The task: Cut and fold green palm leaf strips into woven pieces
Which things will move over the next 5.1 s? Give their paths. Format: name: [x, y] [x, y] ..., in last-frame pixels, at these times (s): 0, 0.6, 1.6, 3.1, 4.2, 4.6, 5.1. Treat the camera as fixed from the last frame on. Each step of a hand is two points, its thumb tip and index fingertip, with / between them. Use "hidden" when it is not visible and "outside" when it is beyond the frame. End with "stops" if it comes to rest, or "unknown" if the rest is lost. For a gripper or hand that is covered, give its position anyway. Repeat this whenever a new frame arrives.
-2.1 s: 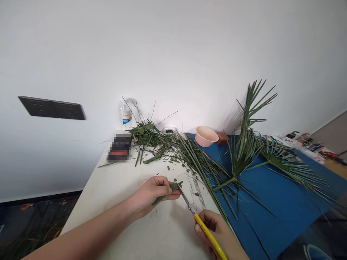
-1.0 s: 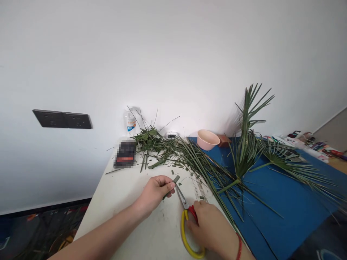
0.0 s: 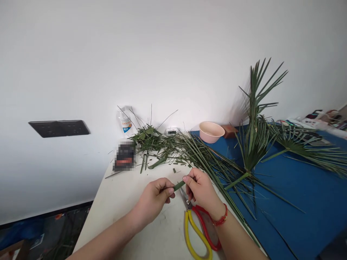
folded palm leaf piece: [177, 186] [179, 185] [176, 184] [181, 195] [181, 193] [185, 181] [182, 183]
left hand: [173, 189]/[174, 195] [174, 187]/[169, 198] [171, 187]/[170, 194] [178, 218]/[174, 231] [180, 215]/[177, 231] [177, 190]/[175, 206] [171, 183]/[170, 192]
right hand: [184, 177]/[188, 184] [186, 175]/[190, 181] [185, 174]/[190, 180] [180, 211]/[179, 209] [180, 204]/[181, 205] [178, 186]/[182, 191] [175, 189]/[178, 184]

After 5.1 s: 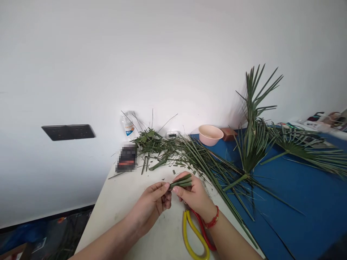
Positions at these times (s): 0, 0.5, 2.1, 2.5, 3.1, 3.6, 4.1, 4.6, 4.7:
folded palm leaf piece: [181, 182] [180, 183] [142, 178] [140, 177] [140, 179] stops
left hand: [170, 182]/[169, 191] [170, 184]/[168, 191] [135, 178]/[133, 181] [133, 180]/[131, 186] [133, 183]/[130, 190] [132, 186]/[125, 197] [160, 194]/[158, 197] [188, 219]/[196, 210] [190, 218]/[197, 208]
right hand: [174, 188]/[176, 184] [192, 174]/[181, 176] [210, 164]/[207, 166] [198, 162]/[195, 164] [193, 158]/[194, 154] [197, 159]/[196, 160] [197, 159]/[198, 156] [226, 180]/[227, 182] [238, 193]/[239, 195]

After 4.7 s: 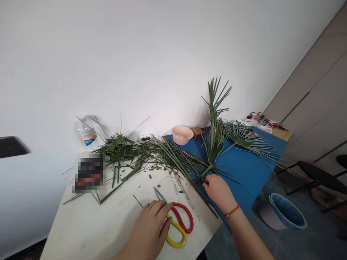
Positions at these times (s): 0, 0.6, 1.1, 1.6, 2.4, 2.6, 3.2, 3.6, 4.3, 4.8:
scissors with red and yellow handles: [170, 209] [170, 209] [170, 209] [170, 209] [170, 209] [170, 209] [166, 211] [173, 209] [190, 190] [191, 200]
long palm leaf strip: hidden [193, 166] [185, 164] [183, 163] [180, 161] [163, 170] [141, 190] [138, 202] [142, 219] [132, 227]
left hand: [169, 218]/[174, 206] [169, 215]/[173, 206] [163, 207]/[167, 200] [163, 205]/[167, 201] [164, 173]/[166, 172] [162, 152]/[163, 153] [152, 170]/[149, 180] [149, 195]/[148, 200] [149, 218]/[145, 228] [147, 209]/[146, 217]
right hand: [206, 183]/[206, 185] [195, 168]/[195, 171] [186, 168]/[187, 168] unknown

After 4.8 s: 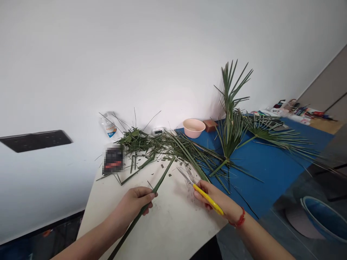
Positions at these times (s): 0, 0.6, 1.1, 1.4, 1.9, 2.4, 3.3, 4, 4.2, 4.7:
scissors with red and yellow handles: [198, 190] [191, 200] [192, 206] [194, 210] [210, 205] [225, 209] [191, 175] [172, 161] [171, 163] [174, 163]
long palm leaf strip: [144, 207] [152, 207] [155, 211] [145, 226] [158, 202] [195, 174] hidden hidden hidden hidden
short palm leaf tip piece: hidden hidden hidden [177, 179] [177, 179] [177, 179] [171, 179] [157, 180] stops
left hand: [157, 193]/[156, 200] [166, 190]/[165, 195] [169, 197]/[168, 203] [168, 202]/[166, 208] [168, 155]/[167, 159] [180, 159]/[176, 157] [169, 182]/[172, 180] [159, 182]/[156, 188] [159, 181]/[156, 187] [158, 179]/[155, 188]
right hand: [191, 193]/[199, 194] [183, 211]/[194, 204] [186, 209]/[196, 211] [189, 215]/[198, 215] [206, 206]/[213, 213] [223, 209]/[224, 223] [180, 181]/[189, 179] [159, 171]/[170, 166] [158, 174]/[168, 167] [162, 173]/[167, 166]

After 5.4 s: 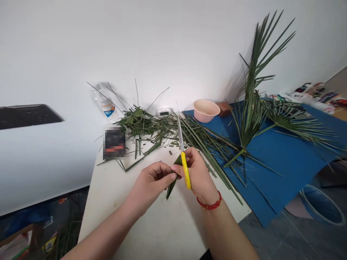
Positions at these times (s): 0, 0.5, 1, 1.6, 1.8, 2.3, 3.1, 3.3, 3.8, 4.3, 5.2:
scissors with red and yellow handles: [183, 155] [186, 153] [184, 153] [186, 155] [191, 152] [191, 151] [187, 209] [183, 218] [185, 217] [185, 218] [188, 216]
short palm leaf tip piece: [174, 178] [178, 173] [175, 171] [175, 169] [178, 173] [178, 180] [150, 163] [149, 164] [152, 166] stops
left hand: [174, 174]/[174, 176] [172, 187]/[178, 177] [175, 182]/[176, 185] [175, 177]/[175, 177] [177, 180]/[173, 175] [179, 189]/[185, 175] [157, 180]/[154, 154] [157, 181]/[152, 152] [160, 181]/[155, 152] [163, 180]/[157, 153] [163, 183]/[159, 154]
right hand: [171, 166]/[183, 160] [174, 162]/[187, 158] [174, 162]/[185, 157] [173, 165]/[185, 158] [178, 159]/[189, 155] [179, 158]/[189, 154] [180, 218]/[188, 212] [173, 234]/[185, 221] [176, 233]/[187, 221] [175, 231]/[188, 222] [180, 228]/[190, 222]

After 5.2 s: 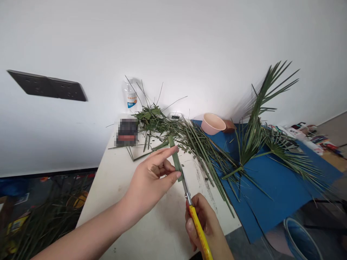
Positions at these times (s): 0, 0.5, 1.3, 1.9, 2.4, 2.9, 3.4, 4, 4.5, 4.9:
short palm leaf tip piece: [176, 158] [177, 159] [180, 161] [177, 165] [178, 169] [178, 172] [180, 174] [181, 178] [182, 183] [185, 188]
left hand: [180, 174]/[179, 149] [182, 173]/[178, 146] [183, 175]/[182, 147] [175, 163]/[175, 153] [178, 164]/[170, 152] [179, 167]/[172, 155] [181, 169]/[177, 160] [183, 167]/[178, 171] [183, 171]/[179, 175] [186, 177]/[182, 179]
right hand: [187, 217]/[192, 217] [186, 218]/[193, 222] [186, 218]/[192, 222] [177, 224]/[190, 225] [178, 224]/[192, 223] [179, 222]/[193, 222] [178, 221]/[191, 221] [179, 222]/[192, 223] stops

